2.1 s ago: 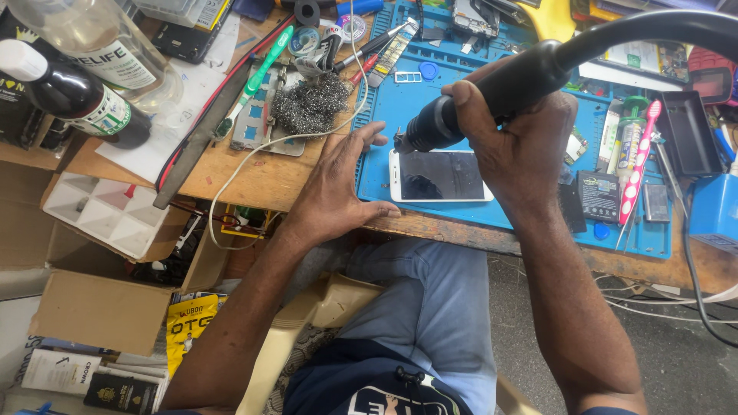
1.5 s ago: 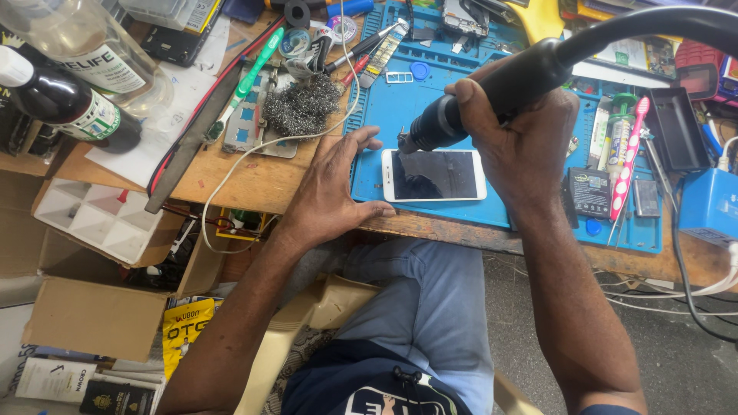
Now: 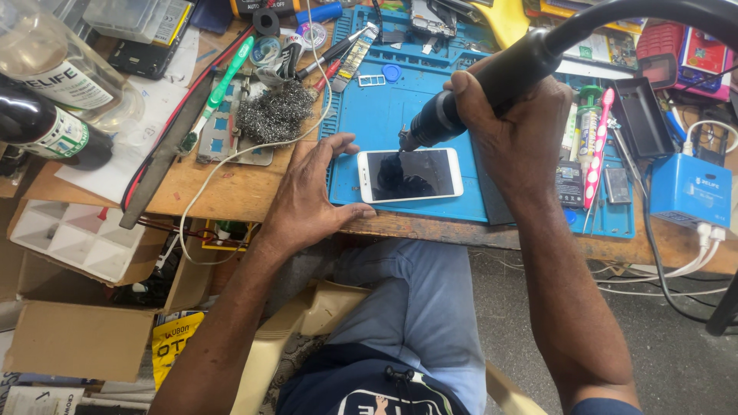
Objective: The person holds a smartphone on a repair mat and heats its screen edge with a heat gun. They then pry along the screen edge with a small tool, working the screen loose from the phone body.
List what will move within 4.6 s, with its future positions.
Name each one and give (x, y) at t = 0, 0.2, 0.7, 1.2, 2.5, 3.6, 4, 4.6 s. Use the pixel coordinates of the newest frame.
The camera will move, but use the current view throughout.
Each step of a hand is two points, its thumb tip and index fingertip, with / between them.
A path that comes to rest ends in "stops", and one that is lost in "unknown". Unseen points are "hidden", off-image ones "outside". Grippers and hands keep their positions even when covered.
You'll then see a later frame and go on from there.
black heat gun with hose: (484, 89) (489, 90) (502, 91) (509, 89) (544, 93) (569, 99) (574, 115) (570, 145)
left hand: (371, 216)/(350, 136) (372, 215)/(349, 135) (372, 215)/(348, 135) (373, 213)/(347, 136) (367, 201)/(348, 137) (375, 198)/(367, 125) (374, 201)/(366, 127) (374, 209)/(368, 127)
right hand: (460, 78)/(465, 88) (462, 76)/(471, 86) (479, 78)/(486, 89) (488, 74)/(493, 83) (526, 79)/(534, 82) (553, 87)/(553, 86) (559, 104)/(560, 104) (552, 130)/(549, 142)

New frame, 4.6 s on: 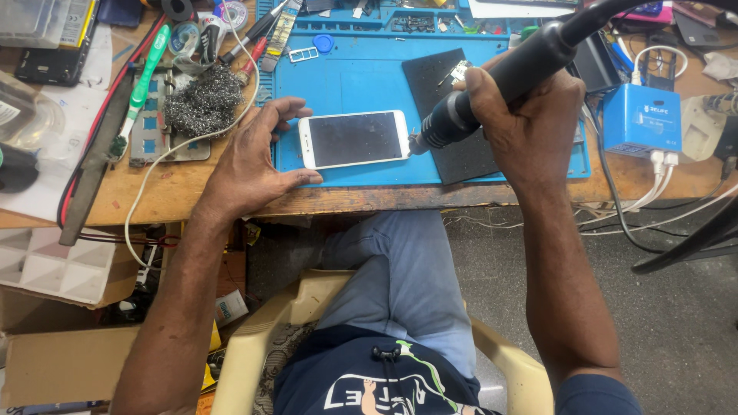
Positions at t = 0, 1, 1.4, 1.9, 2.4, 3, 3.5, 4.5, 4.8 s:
black heat gun with hose: (496, 86) (449, 88) (429, 87) (407, 85) (386, 88) (374, 89) (373, 82) (374, 73) (370, 60)
left hand: (324, 185)/(301, 102) (243, 131)/(291, 100) (226, 126)/(293, 98) (223, 123)/(291, 97) stops
right hand: (474, 74)/(478, 88) (425, 80)/(428, 86) (401, 78)/(414, 84) (381, 79)/(392, 85) (356, 77)/(368, 93) (344, 78)/(353, 92) (344, 70)/(354, 78) (346, 60)/(357, 73) (344, 49)/(356, 53)

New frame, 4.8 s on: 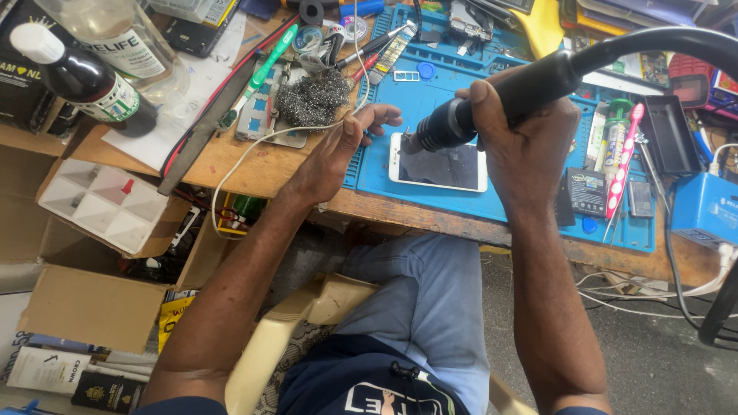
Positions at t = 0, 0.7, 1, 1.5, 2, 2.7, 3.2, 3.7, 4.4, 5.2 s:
black heat gun with hose: (495, 100) (487, 93) (485, 85) (488, 84) (507, 88) (526, 93) (545, 99) (560, 103) (581, 107) (598, 113)
left hand: (347, 121)/(396, 114) (344, 120)/(397, 113) (342, 119)/(395, 114) (344, 120)/(393, 111) (355, 126)/(395, 113) (382, 144)/(394, 117) (379, 140)/(394, 117) (389, 153)/(393, 118) (396, 163)/(393, 121) (397, 164)/(393, 121)
right hand: (477, 86)/(480, 91) (466, 79)/(467, 87) (465, 70)/(468, 83) (469, 65)/(475, 76) (489, 69)/(490, 80) (515, 80)/(516, 79) (533, 78)/(531, 88) (548, 82)/(548, 90) (570, 88)/(569, 97) (588, 93)/(592, 101)

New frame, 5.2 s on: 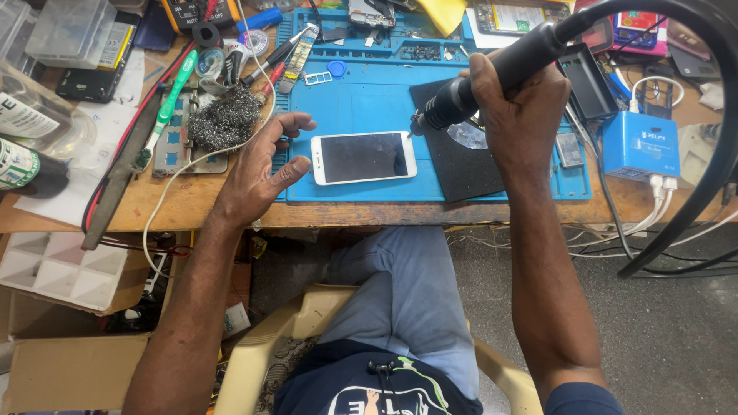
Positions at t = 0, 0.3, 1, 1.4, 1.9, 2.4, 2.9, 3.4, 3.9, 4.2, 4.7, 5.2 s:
black heat gun with hose: (491, 76) (491, 85) (495, 107) (489, 81) (495, 115) (487, 118) (463, 121) (447, 119) (419, 118) (406, 118) (393, 118) (381, 121)
left hand: (308, 165)/(307, 123) (307, 166)/(305, 122) (308, 167)/(307, 124) (309, 168)/(308, 123) (308, 167)/(307, 123) (309, 167)/(307, 123) (308, 166)/(306, 122) (299, 159)/(307, 123) (260, 140)/(305, 120) (257, 139)/(303, 119) stops
right hand: (475, 59)/(484, 66) (479, 69)/(484, 75) (478, 92)/(481, 105) (473, 66)/(478, 72) (478, 103)/(478, 117) (465, 106)/(469, 116) (440, 107)/(445, 116) (420, 107)/(429, 121) (393, 105)/(404, 114) (381, 110)/(391, 110) (369, 113)/(381, 117) (355, 111)/(367, 121)

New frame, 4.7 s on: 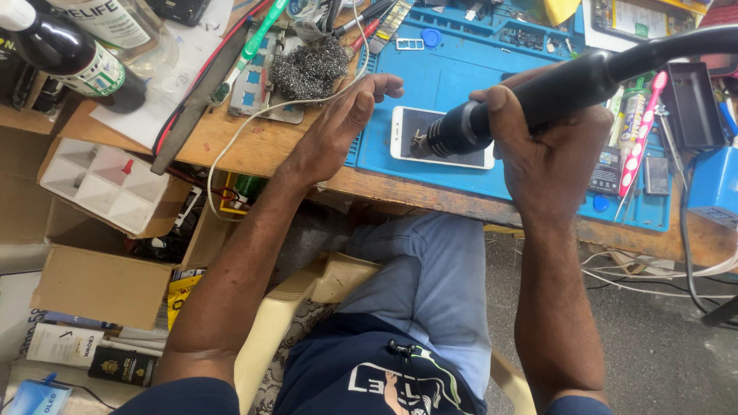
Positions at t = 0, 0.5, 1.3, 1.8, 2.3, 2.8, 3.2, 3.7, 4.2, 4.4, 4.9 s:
black heat gun with hose: (518, 103) (501, 104) (498, 89) (499, 85) (502, 88) (500, 69) (492, 69) (491, 60) (510, 58) (518, 60) (542, 65)
right hand: (494, 92)/(500, 99) (478, 87)/(481, 100) (472, 73)/(471, 81) (473, 67)/(472, 75) (476, 73)/(478, 79) (477, 51)/(481, 60) (472, 53)/(475, 59) (471, 40)/(474, 51) (491, 42)/(496, 47) (499, 43)/(502, 47) (523, 47)/(529, 52)

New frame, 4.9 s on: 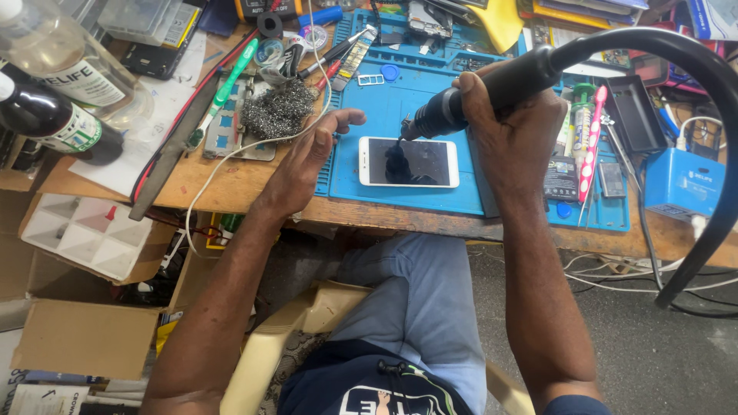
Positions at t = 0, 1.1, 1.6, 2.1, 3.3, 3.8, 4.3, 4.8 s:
black heat gun with hose: (484, 92) (521, 101) (543, 107) (553, 109) (555, 154) (521, 150) (481, 148) (454, 144)
right hand: (465, 79)/(473, 81) (506, 86)/(510, 90) (530, 90)/(530, 94) (542, 93)/(544, 97) (543, 137)/(539, 147) (506, 136)/(509, 135) (462, 132)/(467, 138) (433, 133)/(442, 134)

